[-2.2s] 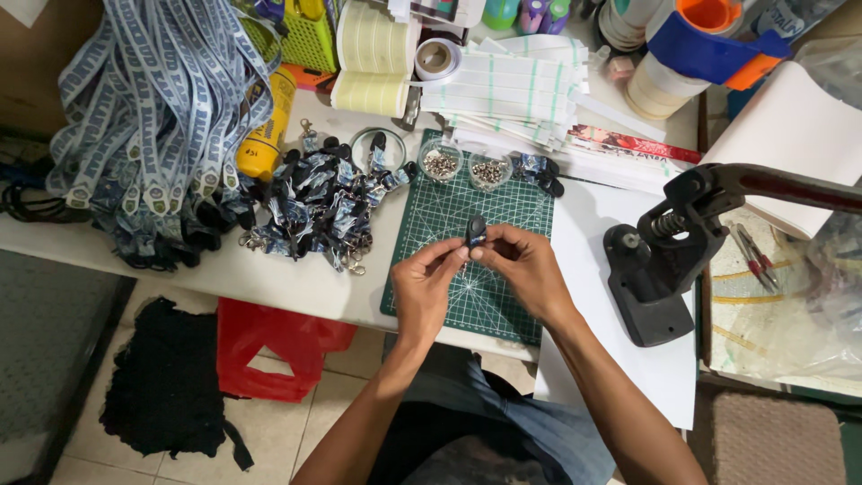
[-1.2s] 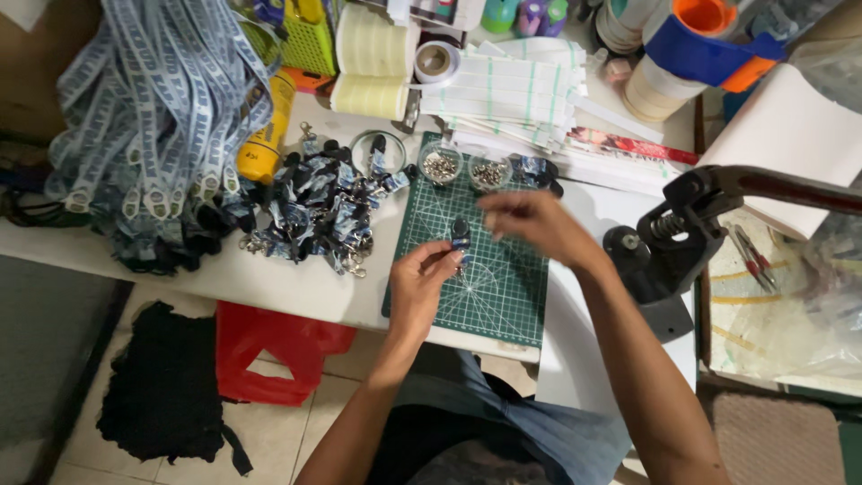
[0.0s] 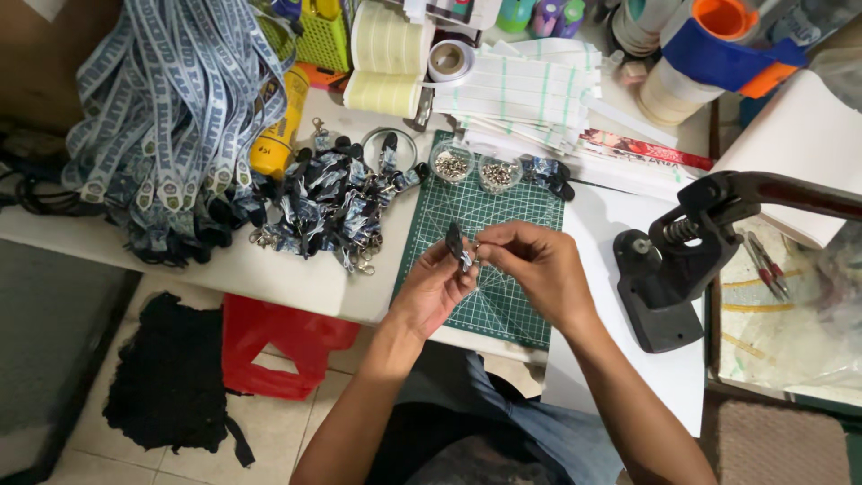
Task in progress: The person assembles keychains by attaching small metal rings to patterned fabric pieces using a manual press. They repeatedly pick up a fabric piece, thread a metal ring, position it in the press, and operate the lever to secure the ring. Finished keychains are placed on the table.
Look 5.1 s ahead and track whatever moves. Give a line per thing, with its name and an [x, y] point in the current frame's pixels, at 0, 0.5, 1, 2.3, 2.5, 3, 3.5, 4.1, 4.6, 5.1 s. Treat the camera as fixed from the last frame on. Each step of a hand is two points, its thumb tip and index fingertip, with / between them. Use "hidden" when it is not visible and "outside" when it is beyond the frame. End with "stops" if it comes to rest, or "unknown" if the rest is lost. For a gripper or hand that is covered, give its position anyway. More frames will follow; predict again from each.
blue patterned fabric keychain with black tab and metal clasp: [458, 247] [458, 265] [462, 259] [442, 232] [435, 234] [451, 230] [445, 232] [543, 292] [604, 291] [601, 290]
small clear cup of metal rivets: [451, 163] [451, 163] [451, 163] [451, 163] [451, 163] [536, 187] [497, 172] stops
small clear cup of metal rivets: [498, 172] [498, 172] [498, 172] [498, 172] [498, 172] [498, 172] [461, 153] stops
left hand: [456, 254]/[465, 248] [453, 266]/[462, 255] [458, 260]/[460, 252] [433, 244]/[435, 234] [431, 240]/[432, 228] [442, 241]/[446, 231] [438, 244]/[441, 233] [539, 277]/[544, 270] [599, 293]/[598, 288] [596, 290]/[590, 293]
right hand: [485, 252]/[478, 238] [476, 266]/[468, 259] [471, 272]/[470, 256] [447, 187]/[450, 132] [442, 180]/[450, 119] [524, 208]/[542, 149] [486, 194]/[497, 137] [559, 302]/[552, 274] [615, 302]/[604, 289] [602, 298]/[591, 286]

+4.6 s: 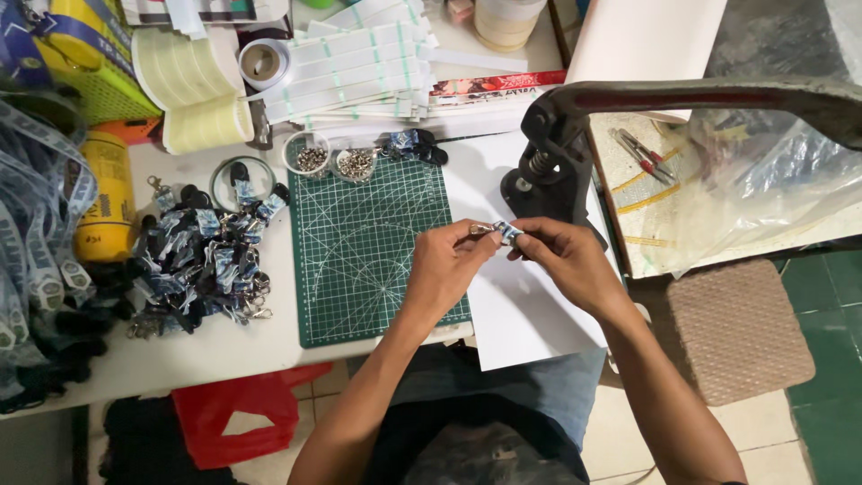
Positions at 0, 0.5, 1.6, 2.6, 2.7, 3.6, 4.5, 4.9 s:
blue patterned fabric keychain with black tab and metal clasp: [505, 233] [504, 233] [488, 244] [484, 248] [482, 245] [478, 247] [485, 247] [486, 244]
left hand: [498, 239]/[499, 233] [495, 237]/[493, 240] [477, 234]/[483, 231] [481, 256]/[478, 245] [479, 251]/[477, 241] stops
right hand: [519, 240]/[507, 230] [508, 240]/[496, 232] [497, 251]/[490, 250] [493, 258]/[492, 243] [492, 257]/[489, 243] [492, 256]/[481, 242] [501, 248]/[491, 233] [502, 246]/[494, 225]

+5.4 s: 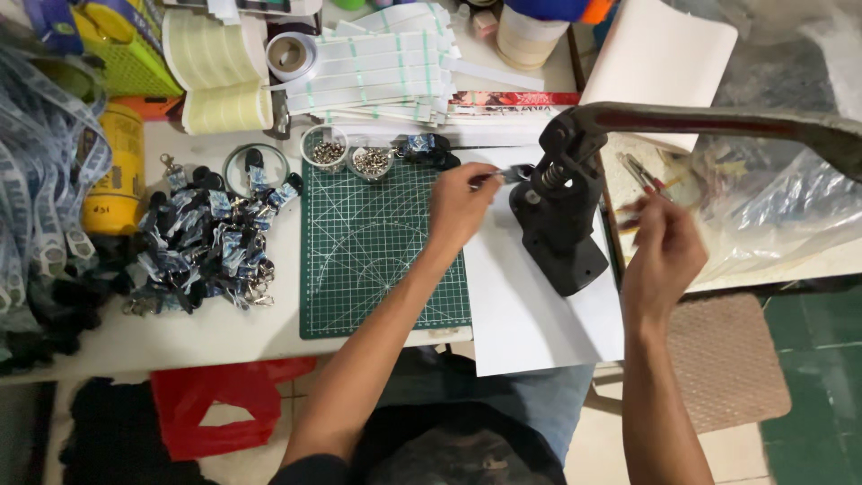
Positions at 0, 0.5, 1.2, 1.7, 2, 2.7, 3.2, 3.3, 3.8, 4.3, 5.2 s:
blue patterned fabric keychain with black tab and metal clasp: [509, 175] [533, 188] [530, 195] [530, 203] [525, 206] [526, 204] [526, 204] [526, 204] [526, 204] [510, 196] [473, 187]
long dark lever of the manual press: [725, 121] [725, 121] [725, 121] [718, 133] [671, 158] [662, 185] [662, 202] [658, 192] [740, 135] [629, 121] [629, 121]
left hand: [501, 178]/[500, 173] [531, 184]/[527, 180] [537, 205]/[534, 190] [537, 210]/[531, 194] [536, 214]/[530, 200] [848, 347]/[801, 281] [824, 341]/[795, 304] [823, 306]/[812, 274] [511, 148]/[510, 130] [525, 205]/[523, 187] [475, 202]/[472, 187]
right hand: [648, 204]/[636, 200] [565, 187]/[565, 168] [566, 196]/[567, 183] [689, 146]/[705, 127] [666, 188]/[685, 177] [644, 208]/[645, 205] [670, 269]/[666, 259] [678, 250]/[674, 238] [739, 110]/[735, 100] [561, 193]/[552, 192] [602, 233]/[611, 228]

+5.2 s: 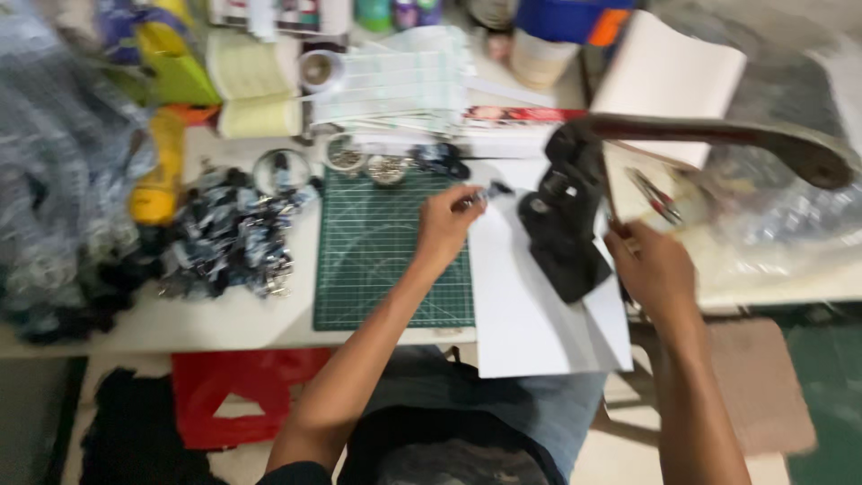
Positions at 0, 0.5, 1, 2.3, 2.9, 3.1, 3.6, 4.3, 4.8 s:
blue patterned fabric keychain with black tab and metal clasp: [485, 194] [457, 214] [428, 172] hidden [418, 174] stops
blue patterned fabric keychain with black tab and metal clasp: [299, 197] [299, 197] hidden [349, 215] [379, 222] [384, 223] [400, 222] [412, 235] [409, 234]
left hand: [486, 207]/[484, 193] [449, 216]/[448, 205] [312, 193]/[303, 182] [345, 219]/[352, 213] [377, 231]/[381, 225] [381, 233]/[385, 226] [396, 238]/[396, 227] [405, 243]/[404, 231] [402, 243]/[401, 234]
right hand: [608, 240]/[617, 236] [467, 233]/[467, 204] [443, 179]/[445, 164] [381, 158]/[394, 150] [418, 218]/[413, 218] [416, 224]/[408, 217] [413, 235]/[409, 229] [416, 241]/[414, 240] [414, 238]/[415, 237]

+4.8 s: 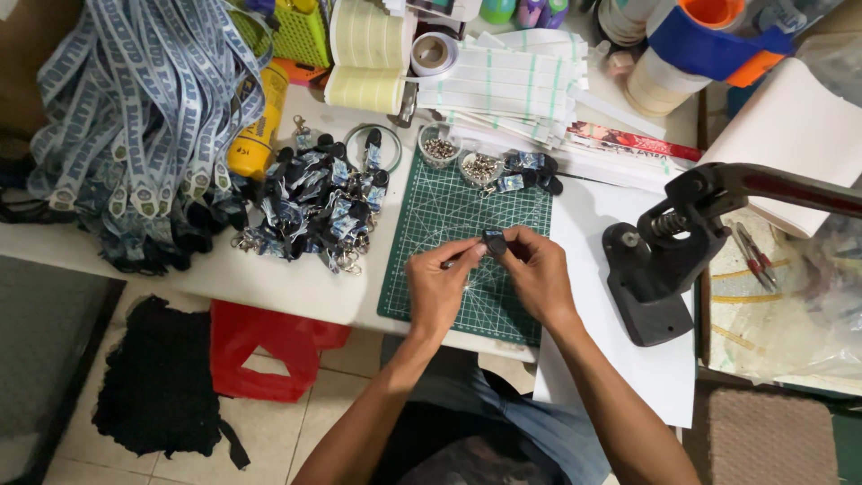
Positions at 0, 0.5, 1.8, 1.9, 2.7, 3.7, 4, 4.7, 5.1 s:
blue patterned fabric keychain with black tab and metal clasp: [493, 242] [441, 235] [479, 259] [482, 261] [472, 285] [482, 279] [530, 275] [545, 277] [561, 272]
left hand: [481, 249]/[479, 240] [446, 232]/[443, 226] [475, 262]/[483, 263] [478, 266]/[485, 264] [478, 279]/[478, 276] [478, 277]/[485, 269] [517, 277]/[521, 269] [533, 278]/[536, 269] [548, 274]/[549, 269]
right hand: [492, 246]/[491, 245] [457, 148]/[458, 142] [505, 258]/[501, 251] [505, 261]/[500, 254] [497, 295]/[494, 287] [498, 297]/[497, 288] [529, 284]/[523, 283] [540, 281]/[527, 280] [568, 293]/[564, 278]

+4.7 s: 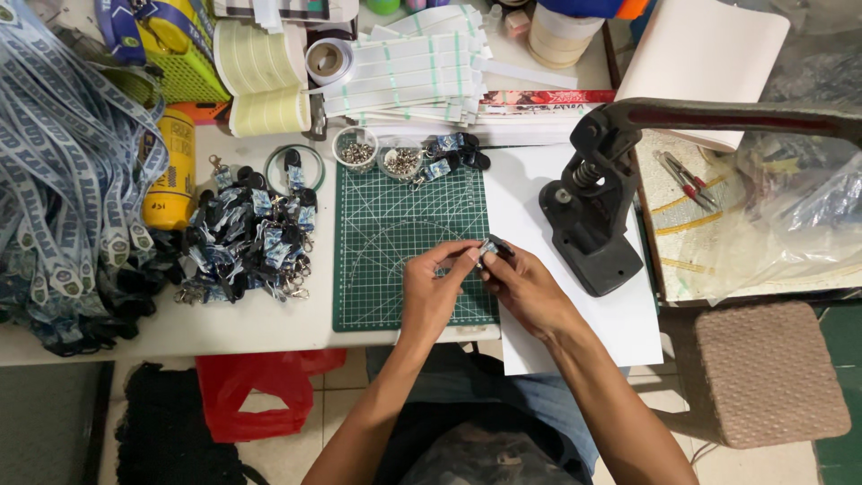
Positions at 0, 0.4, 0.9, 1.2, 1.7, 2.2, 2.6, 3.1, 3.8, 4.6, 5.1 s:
blue patterned fabric keychain with black tab and metal clasp: [490, 249] [506, 240] [557, 172] [565, 184] [569, 192] [565, 197] [561, 207] [562, 212] [556, 193] stops
long dark lever of the manual press: [748, 117] [748, 117] [748, 117] [748, 117] [748, 117] [748, 117] [748, 117] [668, 129] [659, 154] [758, 111] [788, 114]
left hand: [476, 254]/[479, 244] [492, 245]/[495, 240] [558, 170]/[548, 168] [561, 180]/[559, 175] [565, 192]/[558, 185] [572, 203]/[567, 190] [574, 209]/[568, 196] [574, 217]/[570, 200] outside/[830, 303] [554, 122]/[559, 100] [560, 205]/[560, 189]
right hand: [487, 255]/[475, 256] [516, 259]/[511, 245] [620, 140]/[614, 136] [601, 160]/[594, 152] [601, 162]/[600, 159] [604, 187]/[607, 178] [756, 135]/[774, 145] [725, 212]/[741, 224] [680, 228]/[692, 251] [693, 102]/[720, 122] [690, 122]/[738, 137]

